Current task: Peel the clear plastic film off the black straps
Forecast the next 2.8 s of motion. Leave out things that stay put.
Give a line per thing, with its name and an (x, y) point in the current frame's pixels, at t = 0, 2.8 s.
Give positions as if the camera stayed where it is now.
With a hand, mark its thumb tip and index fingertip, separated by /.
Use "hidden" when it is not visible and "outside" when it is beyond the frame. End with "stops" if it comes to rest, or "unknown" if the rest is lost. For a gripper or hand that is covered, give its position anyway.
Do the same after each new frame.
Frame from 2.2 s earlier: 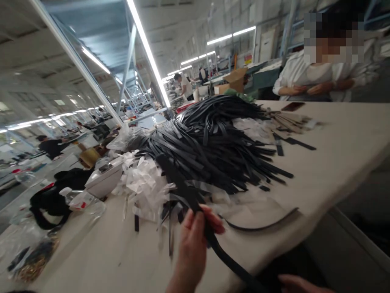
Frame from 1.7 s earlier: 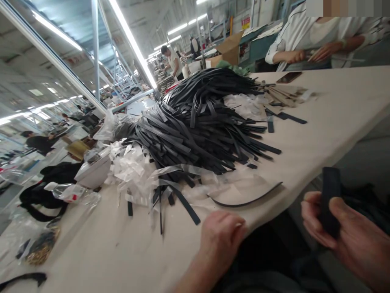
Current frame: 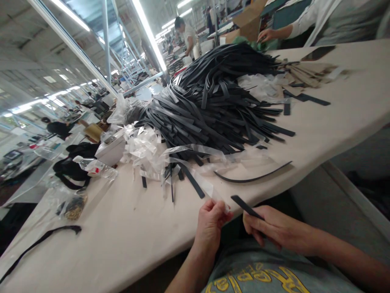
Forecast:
black strap: (249, 209) (151, 276)
clear plastic sleeve: (213, 195) outside
left hand: (224, 200)/(224, 205) (145, 284)/(154, 273)
right hand: (239, 216)/(250, 233) (166, 271)/(184, 269)

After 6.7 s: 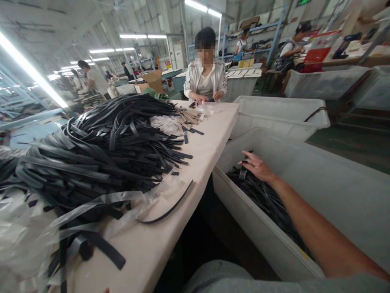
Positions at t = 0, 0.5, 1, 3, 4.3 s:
black strap: (245, 169) (253, 170) hidden hidden hidden
black strap: (169, 211) (169, 211) (169, 211) (185, 174) (147, 256)
clear plastic sleeve: (245, 169) (253, 170) hidden hidden hidden
clear plastic sleeve: (155, 198) (155, 198) (155, 198) (174, 189) (128, 226)
right hand: (241, 162)/(240, 164) (255, 162)/(255, 164) (203, 195)/(197, 186) (180, 190)/(187, 196) (159, 271)/(176, 278)

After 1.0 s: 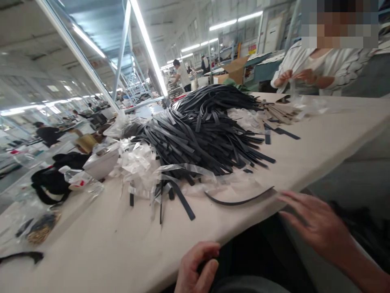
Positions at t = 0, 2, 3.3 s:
black strap: (241, 201) (272, 177) (225, 228)
clear plastic sleeve: (229, 186) (253, 187) (209, 196)
right hand: (290, 211)/(283, 197) (259, 191)/(265, 202) (230, 247)/(244, 264)

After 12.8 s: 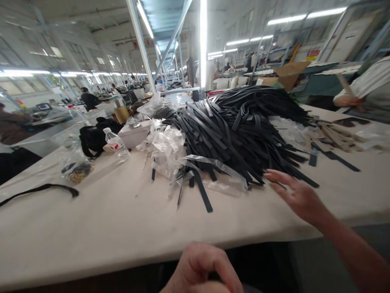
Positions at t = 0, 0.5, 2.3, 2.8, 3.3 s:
black strap: hidden hidden (215, 169) (200, 213) (200, 240)
clear plastic sleeve: (213, 165) (209, 166) (85, 217) (170, 179) (181, 211)
right hand: (275, 181)/(271, 174) (226, 174)/(223, 165) (225, 180)/(226, 188) unknown

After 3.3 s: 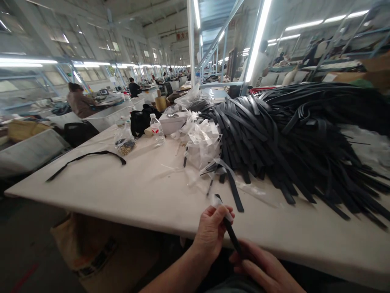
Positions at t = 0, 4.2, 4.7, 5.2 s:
black strap: (232, 234) hidden hidden (218, 194)
clear plastic sleeve: (214, 201) hidden hidden (211, 193)

